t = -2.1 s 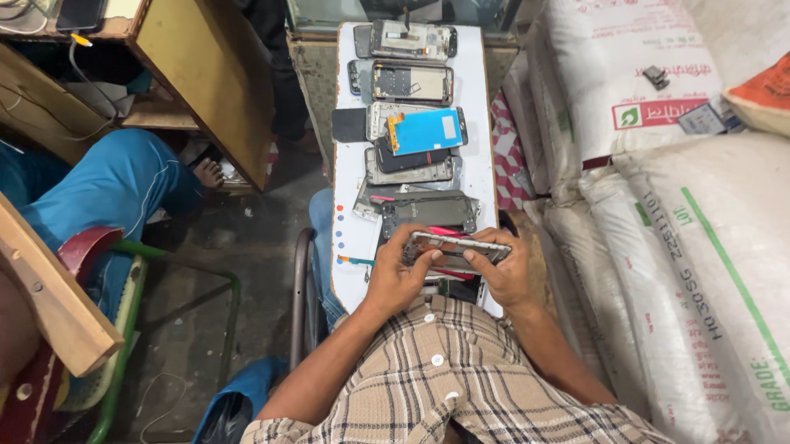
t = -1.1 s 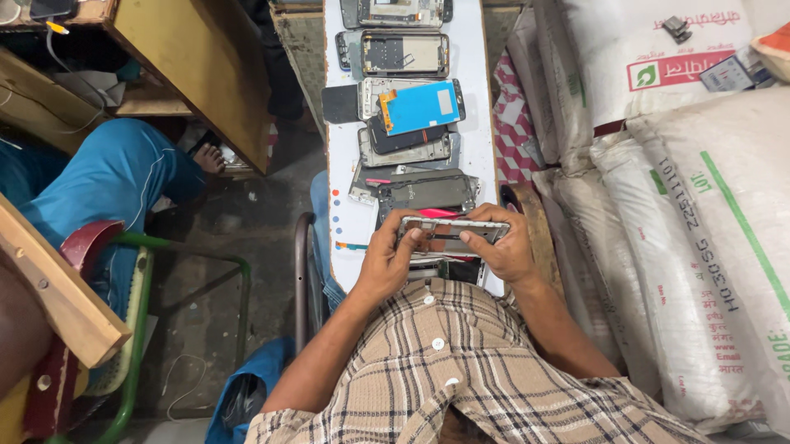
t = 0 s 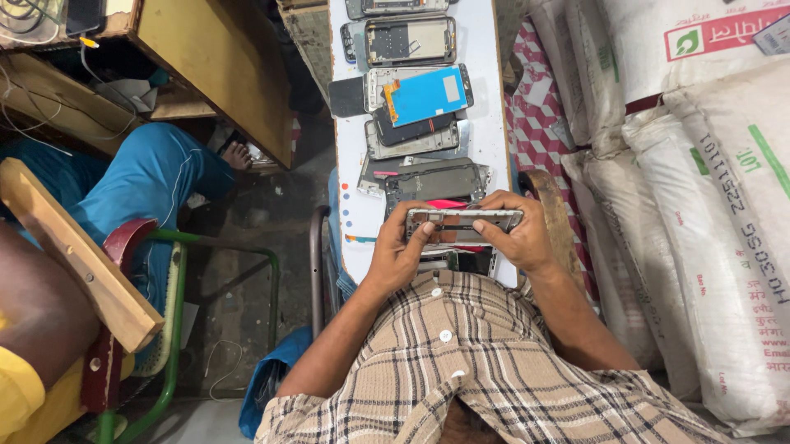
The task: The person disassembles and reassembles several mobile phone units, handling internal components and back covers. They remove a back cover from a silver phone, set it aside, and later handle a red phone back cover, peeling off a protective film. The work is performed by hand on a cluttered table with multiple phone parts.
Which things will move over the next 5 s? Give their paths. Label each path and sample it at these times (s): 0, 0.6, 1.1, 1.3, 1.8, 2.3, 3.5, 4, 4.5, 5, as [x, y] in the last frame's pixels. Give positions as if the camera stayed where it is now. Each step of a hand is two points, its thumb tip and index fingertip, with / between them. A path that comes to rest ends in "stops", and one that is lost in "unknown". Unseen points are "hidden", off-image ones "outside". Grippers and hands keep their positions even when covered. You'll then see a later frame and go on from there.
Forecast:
right hand: [478, 224]/[481, 216] [481, 216]/[485, 212] [485, 218]/[484, 210] [482, 218]/[484, 210] [479, 219]/[482, 211] [479, 220]/[482, 210] [479, 220]/[482, 214] [484, 215]/[483, 209] [493, 210]/[488, 200] [478, 211]/[481, 202]

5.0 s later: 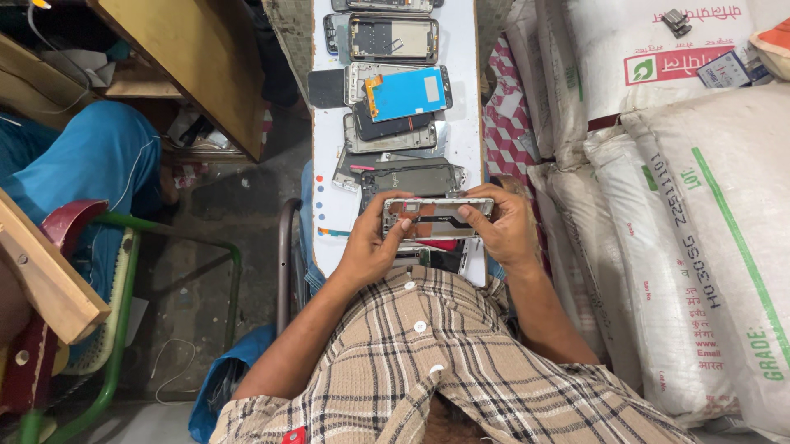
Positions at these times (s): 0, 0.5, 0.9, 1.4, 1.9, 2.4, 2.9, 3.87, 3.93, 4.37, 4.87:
silver phone chassis with black flex cable: [437, 218] [434, 221] [428, 213] [428, 213] [428, 212] [424, 211] [421, 211] [420, 202] [418, 195] [388, 191] [300, 225]
left hand: [408, 222]/[409, 195] [403, 220]/[403, 195] [400, 217]/[398, 191] [401, 215]/[396, 194] [399, 216]/[397, 191] [396, 214]/[394, 190] [396, 214]/[392, 190] [390, 205]/[369, 166] [393, 204]/[361, 158] [380, 205]/[361, 154] [264, 216]/[287, 205]
right hand: [460, 210]/[462, 201] [458, 211]/[459, 202] [459, 211]/[455, 203] [457, 209]/[455, 202] [457, 209]/[454, 197] [474, 200]/[474, 195] [473, 200]/[472, 195] [466, 216]/[479, 208] [464, 217]/[480, 209] [412, 257]/[428, 232] unknown

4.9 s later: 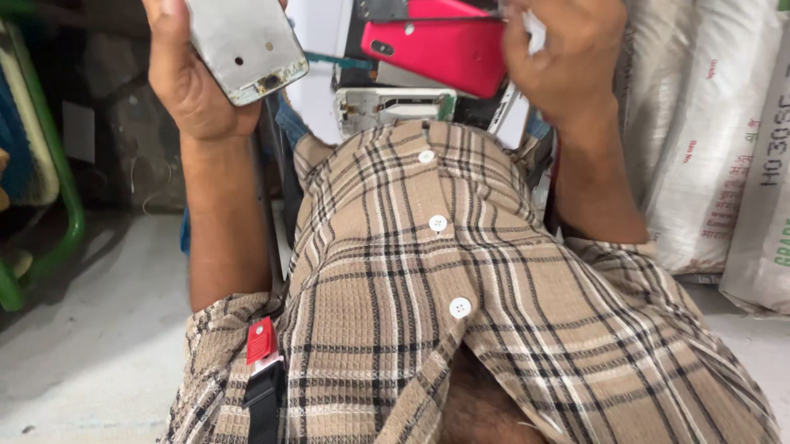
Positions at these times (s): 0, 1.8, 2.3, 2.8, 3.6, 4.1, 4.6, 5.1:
silver phone chassis with black flex cable: [241, 31] hidden hidden hidden outside stops
red phone back cover: [434, 47] [434, 47] [434, 47] outside outside outside stops

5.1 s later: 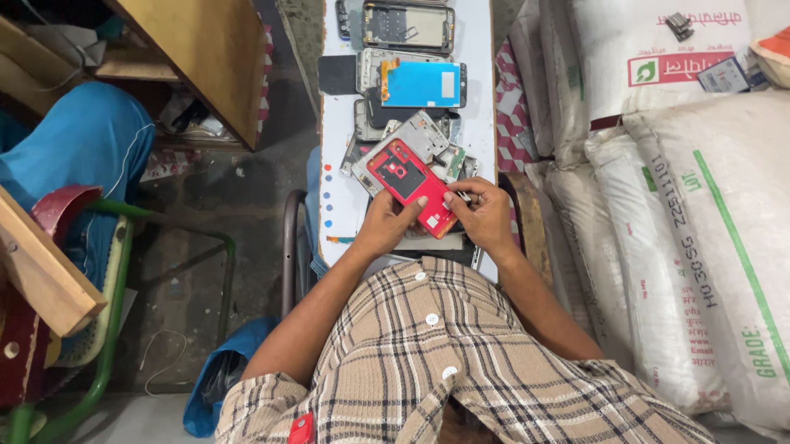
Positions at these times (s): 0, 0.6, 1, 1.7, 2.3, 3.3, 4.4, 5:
red phone back cover: [415, 187] [412, 190] [412, 191] [412, 203] [433, 212] [415, 199] [419, 207] [419, 207]
left hand: [423, 198]/[425, 195] [420, 213]/[421, 195] [420, 215]/[421, 196] [418, 242]/[418, 210] [416, 256]/[422, 229] [424, 212]/[420, 178] [433, 236]/[425, 183] [432, 237]/[425, 184]
right hand: [448, 194]/[447, 188] [446, 194]/[444, 189] [447, 194]/[445, 190] [443, 207]/[444, 202] [454, 205]/[453, 204] [447, 195]/[444, 190] stops

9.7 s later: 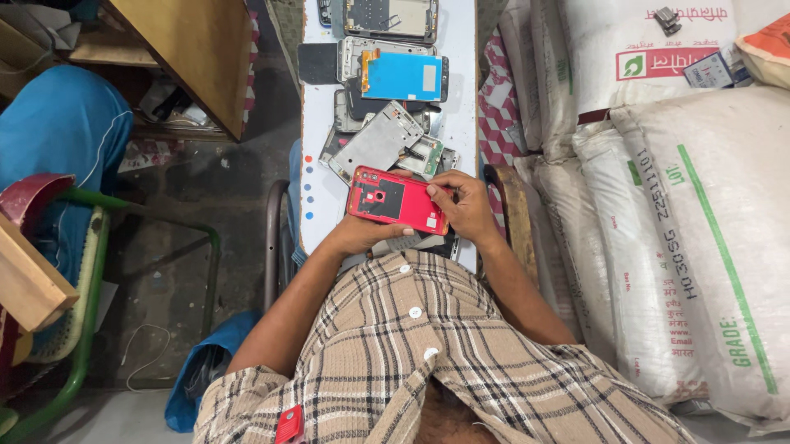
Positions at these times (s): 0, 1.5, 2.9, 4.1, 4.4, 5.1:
right hand: [430, 188]/[429, 186] [430, 188]/[428, 184] [429, 188]/[427, 182] [430, 188]/[429, 182] [432, 188]/[430, 182] [449, 183]/[444, 183]

